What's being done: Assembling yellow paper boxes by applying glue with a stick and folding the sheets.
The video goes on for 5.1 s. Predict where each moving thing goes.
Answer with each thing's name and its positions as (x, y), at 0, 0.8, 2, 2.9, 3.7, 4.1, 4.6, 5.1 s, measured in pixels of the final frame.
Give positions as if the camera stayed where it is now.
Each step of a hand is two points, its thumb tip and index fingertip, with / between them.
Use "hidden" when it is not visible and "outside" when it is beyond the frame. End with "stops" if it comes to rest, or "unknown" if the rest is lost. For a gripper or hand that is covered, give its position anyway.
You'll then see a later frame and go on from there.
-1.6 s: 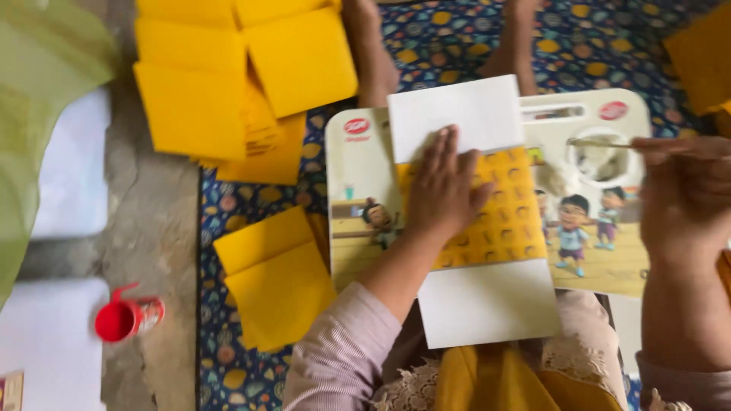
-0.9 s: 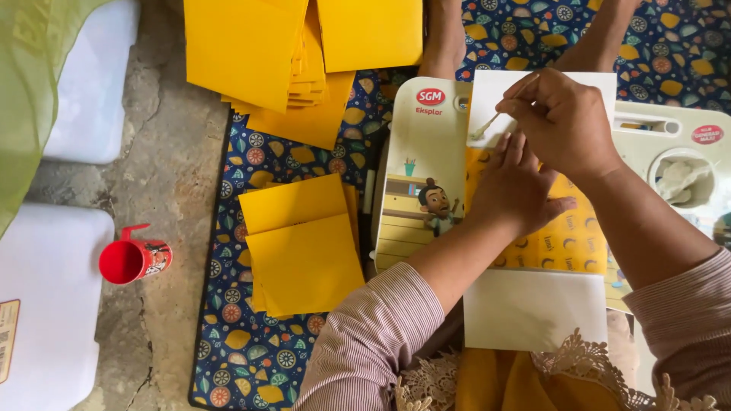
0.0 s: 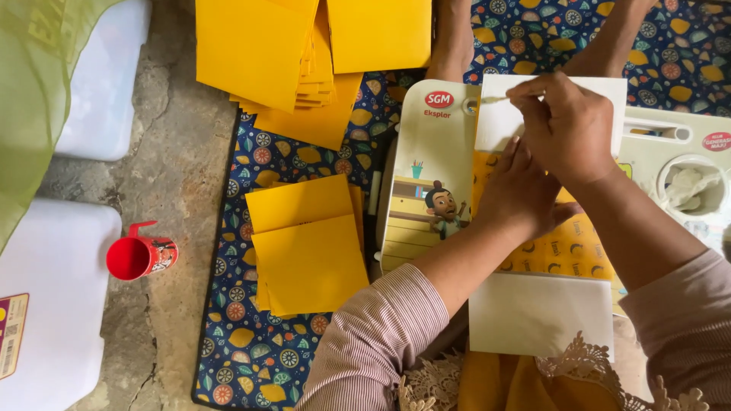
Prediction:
thin glue applicator stick: (506, 97) (512, 112) (517, 58) (588, 80) (586, 79) (532, 76) (529, 84) (659, 102)
left hand: (582, 205)/(563, 142) (576, 203)/(563, 143) (587, 209)/(572, 149) (583, 209)/(571, 154) (596, 210)/(576, 158) (590, 210)/(569, 159) (585, 215)/(567, 158) (579, 216)/(574, 163)
right hand: (525, 93)/(524, 92) (534, 109)/(532, 106) (532, 53)/(535, 55) (619, 63)/(633, 67) (601, 81)/(608, 83) (550, 70)/(562, 65) (543, 77)/(555, 77) (690, 93)/(703, 93)

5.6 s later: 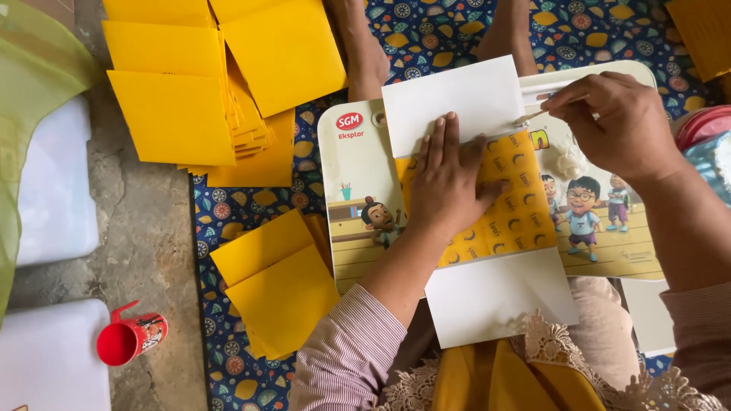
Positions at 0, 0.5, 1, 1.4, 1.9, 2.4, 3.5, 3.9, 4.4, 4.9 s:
thin glue applicator stick: (539, 113) (524, 55) (620, 130) (723, 215) (692, 212) (697, 212) (690, 199) (705, 200) (694, 198) (699, 205)
right hand: (562, 101)/(560, 103) (536, 35)/(538, 45) (626, 147)/(627, 154) (725, 231)/(727, 230) (677, 242)/(701, 228) (682, 231)/(694, 230) (658, 235)/(686, 222) (676, 232)/(700, 217) (665, 232)/(668, 221) (653, 232)/(646, 221)

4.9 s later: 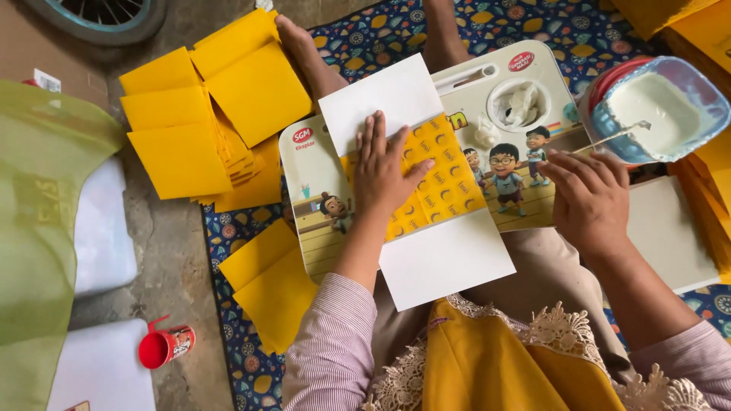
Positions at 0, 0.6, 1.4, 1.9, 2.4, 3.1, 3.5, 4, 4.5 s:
thin glue applicator stick: (601, 142) (583, 139) stops
left hand: (431, 160)/(406, 126) (419, 147)/(400, 118) (279, 137)/(279, 116) (282, 98)/(305, 89) (382, 127)/(377, 116) (415, 159)/(425, 132) (420, 166)/(422, 130) (389, 174)/(376, 139) (391, 177)/(363, 138)
right hand: (558, 173)/(544, 165) (475, 188)/(469, 160) (435, 188)/(430, 134) (420, 175)/(429, 152) (427, 176)/(429, 150) (494, 159)/(466, 175) (414, 154)/(422, 91) (399, 161)/(413, 102) (395, 162)/(411, 101)

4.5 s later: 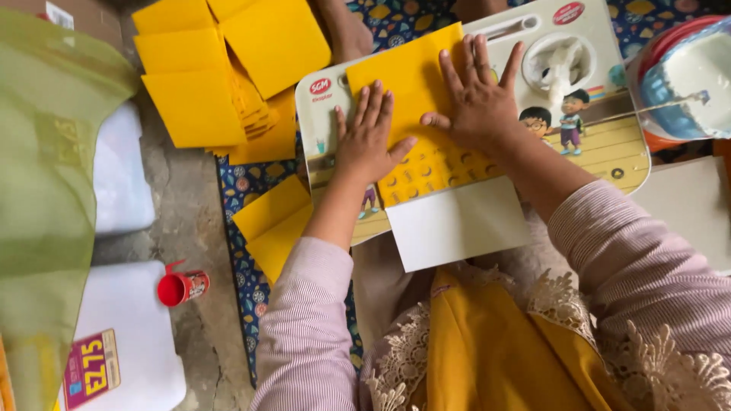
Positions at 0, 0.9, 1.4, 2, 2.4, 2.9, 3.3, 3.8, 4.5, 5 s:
left hand: (413, 136)/(387, 91) (444, 123)/(437, 84) (451, 108)/(441, 88) (473, 109)/(457, 78) (419, 135)/(399, 86) (403, 115)/(395, 86) (420, 136)/(407, 89) (457, 115)/(453, 74) (478, 121)/(457, 73) (351, 110)/(315, 98)
right hand: (419, 119)/(444, 52) (449, 98)/(452, 50) (571, 57)/(539, 4) (532, 61)/(499, 14) (534, 62)/(496, 17) (540, 65)/(497, 21) (566, 61)/(513, 12) (556, 52)/(507, 12) (527, 56)/(493, 18) (537, 64)/(500, 20)

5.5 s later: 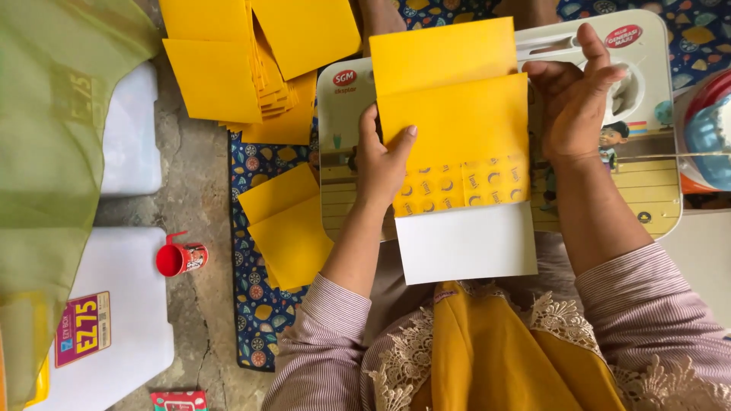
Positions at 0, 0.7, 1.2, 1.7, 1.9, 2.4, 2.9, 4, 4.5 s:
thin glue applicator stick: (683, 155) (683, 155) (683, 155) outside outside outside outside outside (552, 154)
yellow paper box sheet with white flaps: (456, 151) (446, 106) (455, 114) (453, 114) (456, 114) (454, 117) (454, 116) (453, 114) (445, 118)
left hand: (411, 132)/(386, 105) (468, 151)/(460, 107) (469, 164)/(468, 124) (470, 161)/(464, 123) (472, 161)/(465, 124) (470, 164)/(465, 126) (470, 166)/(466, 126) (471, 165)/(468, 124) (471, 157)/(464, 117)
right hand: (630, 87)/(582, 26) (590, 71)/(575, 34) (583, 204)/(577, 195) (693, 147)/(671, 159) (692, 143)/(675, 166) outside outside outside (574, 145)/(598, 146)

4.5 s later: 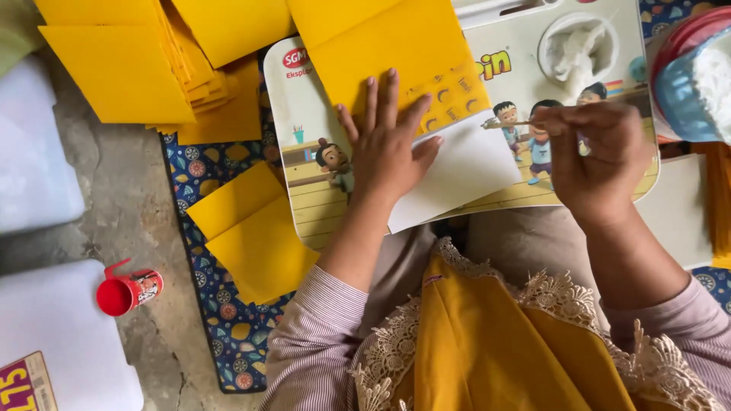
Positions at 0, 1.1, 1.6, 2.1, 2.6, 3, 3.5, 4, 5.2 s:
thin glue applicator stick: (520, 123) (544, 145) (521, 121) (515, 124) (530, 130) (515, 128) (525, 129) (546, 183) (546, 168)
yellow paper box sheet with white flaps: (405, 97) (404, 93) (401, 93) (402, 93) (404, 94) (404, 93) (405, 94) (414, 111) (416, 121)
left hand: (441, 137)/(427, 95) (443, 133)/(442, 99) (440, 135)/(440, 100) (441, 133)/(441, 99) (443, 134)/(442, 99) (441, 136)/(439, 100) (442, 135)/(442, 98) (441, 132)/(438, 98) (433, 122)/(417, 92)
right hand: (553, 117)/(581, 117) (591, 148)/(616, 153) (553, 130)/(559, 136) (548, 136)/(547, 144) (581, 133)/(586, 143) (551, 128)/(553, 135) (564, 130)/(568, 134) (596, 188)/(609, 196) (579, 168)/(578, 184)

